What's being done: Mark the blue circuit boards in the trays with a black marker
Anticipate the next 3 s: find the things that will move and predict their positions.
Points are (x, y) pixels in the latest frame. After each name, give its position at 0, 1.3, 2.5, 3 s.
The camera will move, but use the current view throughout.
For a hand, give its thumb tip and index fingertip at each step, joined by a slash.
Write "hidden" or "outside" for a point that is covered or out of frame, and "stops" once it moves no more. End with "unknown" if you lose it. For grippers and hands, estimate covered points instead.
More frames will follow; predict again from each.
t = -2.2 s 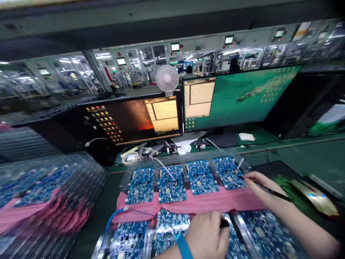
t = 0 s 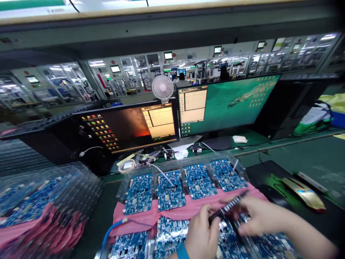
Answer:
black marker: (231, 206) (216, 194) (212, 199) (212, 199)
white cable: (211, 149) (228, 158) (238, 176) (237, 177)
left hand: (215, 218)/(218, 210) (208, 206)/(209, 207) (206, 207)/(206, 206) (207, 207)/(207, 205)
right hand: (233, 222)/(220, 199) (242, 167)/(244, 169) (270, 214)/(279, 225) (269, 212)/(276, 224)

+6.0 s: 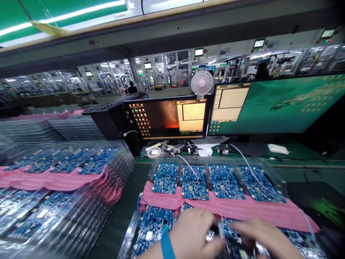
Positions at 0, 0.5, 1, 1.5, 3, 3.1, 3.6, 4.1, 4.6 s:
black marker: (238, 245) (210, 190) (215, 191) (231, 195) (220, 213) (220, 213) (221, 214) (223, 211) (223, 212)
black marker cap: (215, 229) (203, 216) (194, 206) (193, 197) hidden hidden hidden hidden hidden
white cable: (188, 165) (188, 165) (188, 165) (188, 165) (191, 161) (192, 160) (189, 162) (192, 178) (195, 184)
left hand: (220, 237)/(212, 226) (194, 210)/(192, 210) (194, 208)/(193, 208) (194, 200)/(196, 197) (200, 179)/(196, 180) (200, 179)/(197, 180) (198, 177)/(195, 181) (203, 224)/(201, 235) (207, 229)/(204, 238)
right hand: (242, 241)/(227, 229) (198, 185)/(198, 192) (202, 184)/(202, 191) (219, 184)/(214, 193) (214, 205)/(206, 198) (214, 205)/(206, 198) (215, 206)/(208, 199) (215, 208)/(209, 196) (216, 208)/(209, 196)

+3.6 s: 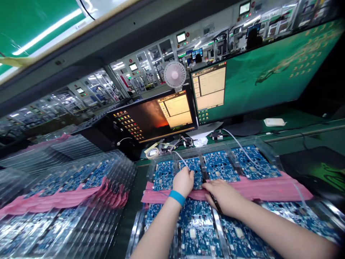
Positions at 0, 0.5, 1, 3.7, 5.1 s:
black marker: (215, 201) (217, 198) (217, 199) hidden outside
white cable: (181, 158) (183, 174) (186, 178) (187, 183) (187, 183)
left hand: (191, 171)/(189, 174) (198, 214)/(196, 223) (202, 217)/(200, 226) outside/(231, 243) outside
right hand: (208, 194)/(203, 190) (210, 196)/(203, 187) (210, 196)/(203, 186) outside (314, 232)/(311, 233)

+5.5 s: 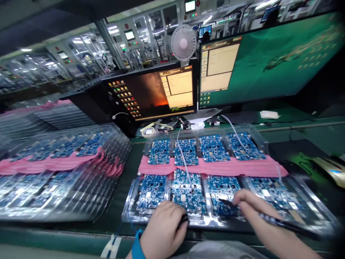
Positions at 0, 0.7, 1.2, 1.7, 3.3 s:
black marker: (268, 218) (202, 219) (205, 218) (200, 217) (249, 193)
black marker cap: (184, 218) (185, 226) (184, 224) (183, 225) (234, 197)
left hand: (183, 223)/(188, 220) (183, 230)/(186, 226) (183, 230)/(187, 224) (184, 230)/(187, 223) (229, 203)/(230, 199)
right hand: (239, 201)/(235, 206) (191, 214)/(186, 214) (194, 211)/(190, 213) (190, 211)/(186, 213) (265, 191)/(261, 185)

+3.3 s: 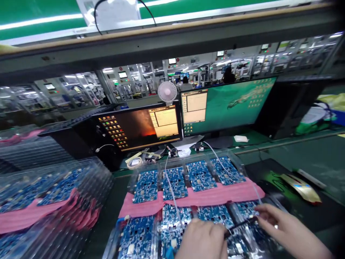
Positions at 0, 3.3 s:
left hand: (224, 242)/(224, 235) (184, 232)/(179, 235)
right hand: (256, 220)/(252, 213) (195, 257)/outside

